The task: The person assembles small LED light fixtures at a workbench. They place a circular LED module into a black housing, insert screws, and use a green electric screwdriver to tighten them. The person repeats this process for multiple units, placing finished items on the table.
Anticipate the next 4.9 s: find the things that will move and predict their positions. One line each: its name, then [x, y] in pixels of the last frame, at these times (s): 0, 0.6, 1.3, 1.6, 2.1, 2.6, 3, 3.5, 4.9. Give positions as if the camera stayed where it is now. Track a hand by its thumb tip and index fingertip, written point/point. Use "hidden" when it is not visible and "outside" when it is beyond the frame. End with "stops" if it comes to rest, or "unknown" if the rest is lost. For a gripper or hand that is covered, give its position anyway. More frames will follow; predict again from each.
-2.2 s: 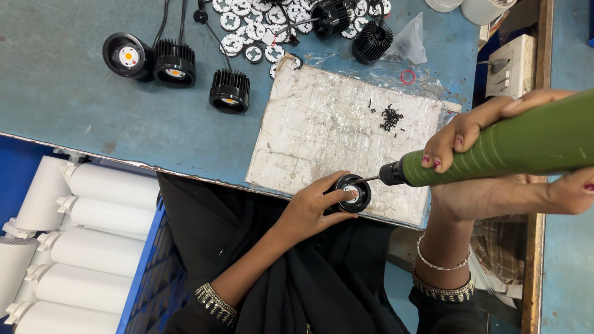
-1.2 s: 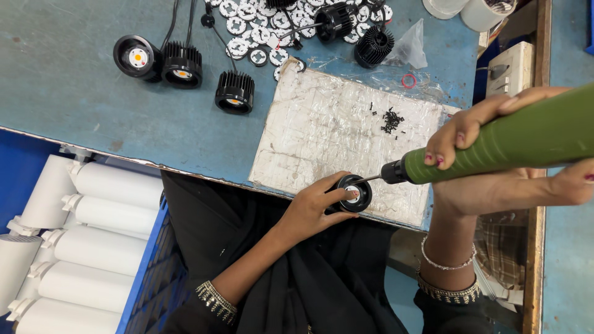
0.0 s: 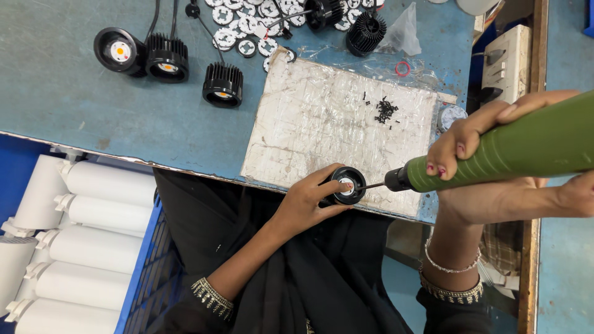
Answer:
green electric screwdriver: [499, 154] [530, 153] [558, 98] stops
black light housing with LED module: [346, 186] [346, 189] [349, 197] [348, 197] [348, 198] [346, 197] [346, 197] [345, 202] [351, 214]
left hand: [348, 210]/[346, 187] [344, 212]/[347, 187] [343, 217]/[341, 180] [343, 218]/[343, 178] [343, 218]/[344, 177] [343, 217]/[340, 175] [343, 218]/[343, 175] [340, 222]/[343, 177] [338, 218]/[343, 194]
right hand: outside/[487, 136] outside/[544, 123] [375, 207]/[374, 188] [357, 214]/[355, 187] [349, 210]/[350, 186] [350, 208]/[349, 187] [349, 208]/[348, 188] [353, 214]/[349, 193] [341, 225]/[349, 199]

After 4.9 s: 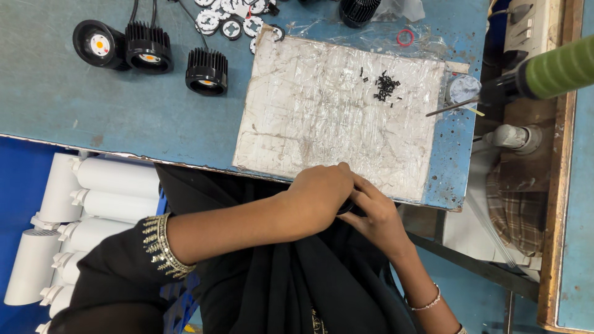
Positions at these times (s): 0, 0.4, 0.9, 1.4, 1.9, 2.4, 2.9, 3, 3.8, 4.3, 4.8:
black light housing with LED module: [346, 203] [341, 201] [337, 189] [334, 188] [335, 190] [334, 191] [343, 186] [343, 186] [342, 181] stops
left hand: [333, 208]/[338, 182] [330, 203]/[341, 193] [330, 191]/[337, 169] [335, 230]/[321, 189] [333, 224]/[322, 189] [337, 216]/[328, 178] [338, 193]/[336, 156] [339, 188]/[339, 157] [341, 179]/[332, 162] stops
right hand: [337, 215]/[344, 187] [332, 212]/[344, 189] [327, 207]/[346, 184] [326, 207]/[346, 187] [330, 213]/[347, 191] [332, 215]/[354, 175] [324, 194]/[357, 170] [325, 193]/[359, 171] [339, 206]/[354, 180] [337, 205]/[353, 180] [343, 210]/[356, 181]

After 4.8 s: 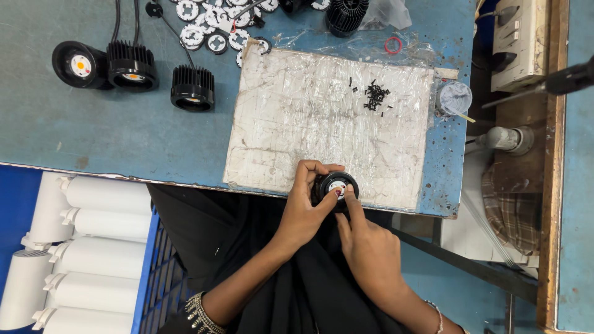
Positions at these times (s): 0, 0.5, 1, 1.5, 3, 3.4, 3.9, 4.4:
left hand: [337, 191]/[326, 174] [337, 189]/[324, 168] [335, 192]/[316, 169] [337, 198]/[322, 167] [337, 197]/[322, 162] [332, 203]/[321, 160] [330, 189]/[327, 160] [332, 195]/[341, 184]
right hand: [338, 220]/[350, 190] [337, 223]/[350, 184] [333, 226]/[349, 185] [356, 217]/[360, 181] [352, 194]/[347, 178] [350, 199]/[345, 180] [348, 193]/[346, 176] [350, 192]/[345, 174]

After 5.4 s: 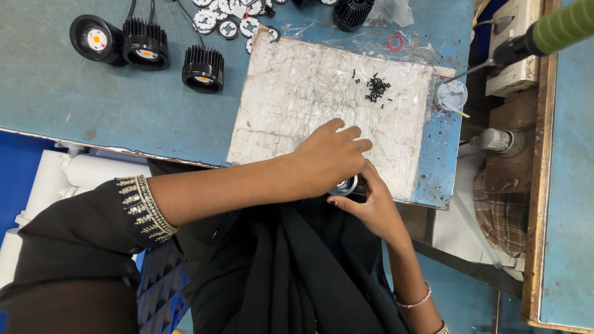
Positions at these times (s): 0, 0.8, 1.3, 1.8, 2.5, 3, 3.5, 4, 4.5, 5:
left hand: [340, 178]/[348, 169] [330, 177]/[339, 166] [330, 185]/[334, 173] [319, 201]/[342, 181] [320, 198]/[339, 181] [322, 198]/[338, 180] [321, 199]/[338, 182] [321, 202]/[336, 185] [317, 200]/[337, 185] [314, 201]/[336, 185]
right hand: [330, 203]/[342, 162] [335, 195]/[350, 163] [341, 199]/[345, 179] [344, 202]/[344, 180] [346, 196]/[337, 176] [345, 198]/[336, 177] [346, 200]/[334, 170] [347, 203]/[330, 176] [343, 200]/[339, 169] [337, 203]/[352, 161]

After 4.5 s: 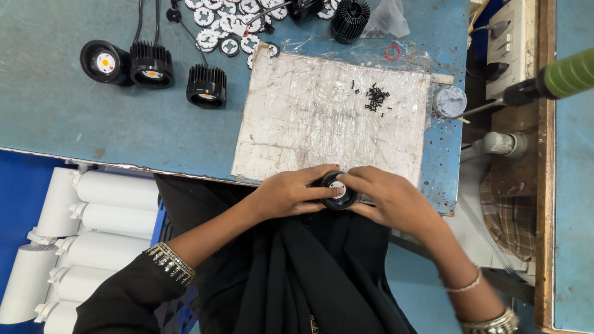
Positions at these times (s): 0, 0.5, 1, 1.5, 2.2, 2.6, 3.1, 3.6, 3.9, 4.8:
small black screw: [382, 114] [382, 114] [382, 114] [382, 114] [381, 112] [350, 178] hidden hidden hidden hidden
right hand: [347, 207]/[343, 175] [342, 209]/[355, 168] [341, 210]/[347, 174] [343, 209]/[348, 177] [384, 116]/[383, 111] [358, 179]/[354, 174] [349, 188]/[346, 178] [349, 186]/[347, 176] [356, 192]/[351, 179] [358, 189]/[338, 175]

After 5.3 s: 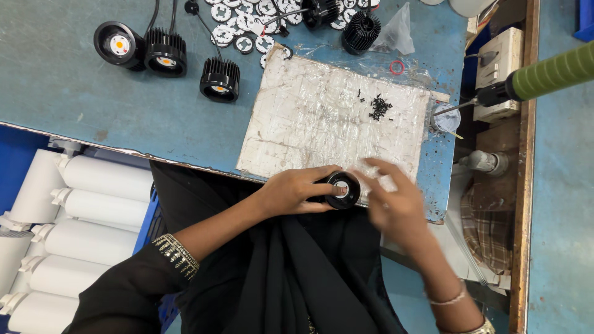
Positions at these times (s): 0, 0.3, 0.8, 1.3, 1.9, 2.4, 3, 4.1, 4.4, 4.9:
green electric screwdriver: [543, 77] [543, 77] [535, 169] [465, 197] [455, 189] [450, 187] [343, 187] [439, 225] [440, 215] [439, 211]

